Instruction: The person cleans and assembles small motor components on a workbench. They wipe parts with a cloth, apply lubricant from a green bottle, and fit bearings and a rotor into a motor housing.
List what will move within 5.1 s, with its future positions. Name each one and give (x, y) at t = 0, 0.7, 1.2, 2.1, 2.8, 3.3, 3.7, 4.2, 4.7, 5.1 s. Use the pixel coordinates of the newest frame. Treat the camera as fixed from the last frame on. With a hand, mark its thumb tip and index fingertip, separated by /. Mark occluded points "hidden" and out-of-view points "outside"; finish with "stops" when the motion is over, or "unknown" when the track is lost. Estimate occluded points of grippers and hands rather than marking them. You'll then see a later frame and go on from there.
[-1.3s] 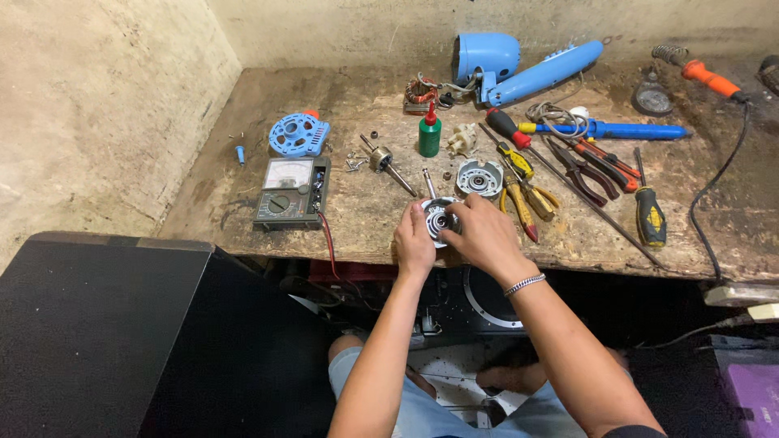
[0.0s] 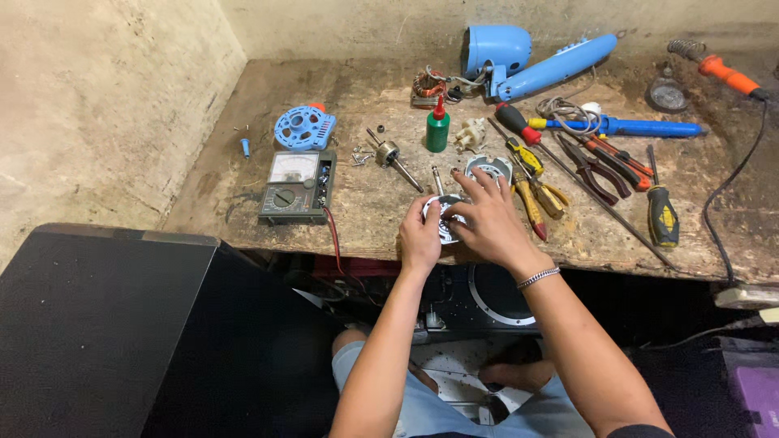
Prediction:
metal bearing retainer ring: hidden hidden hidden hidden (498, 216) (468, 207) (448, 217) (447, 218) (447, 219) (441, 214)
left hand: (435, 202)/(436, 197) (433, 203)/(436, 198) (433, 204)/(437, 198) (433, 203)/(437, 198) (420, 198)/(434, 198) (415, 200)/(435, 200) (409, 201)/(433, 198) (410, 201)/(433, 199) (418, 199)/(432, 197) (437, 210)/(425, 195)
right hand: (452, 228)/(448, 218) (457, 230)/(450, 225) (462, 214)/(454, 211) (461, 226)/(445, 224) (499, 226)/(498, 209) (466, 220)/(471, 199) (449, 228)/(449, 208) (447, 233)/(452, 214) (444, 235)/(453, 218) (464, 207)/(467, 183)

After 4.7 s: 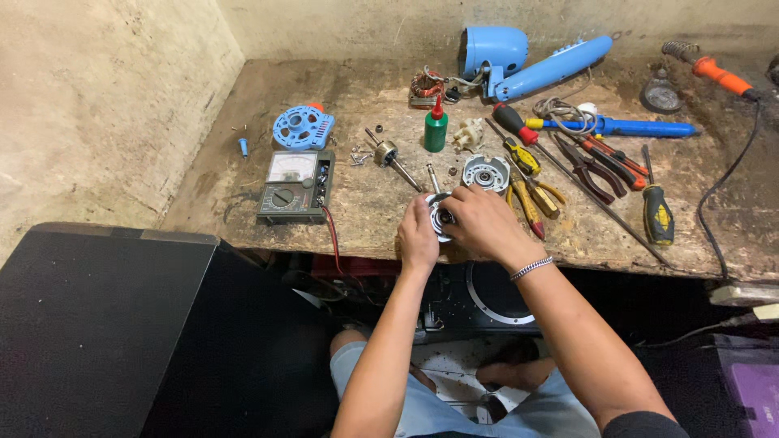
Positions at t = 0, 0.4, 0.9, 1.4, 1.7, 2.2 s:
left hand: (418, 198)/(431, 195) (436, 209)/(424, 194) (434, 208)/(419, 192) (436, 209)/(423, 193) stops
right hand: (443, 233)/(452, 216) (463, 206)/(466, 182) (449, 216)/(459, 196) stops

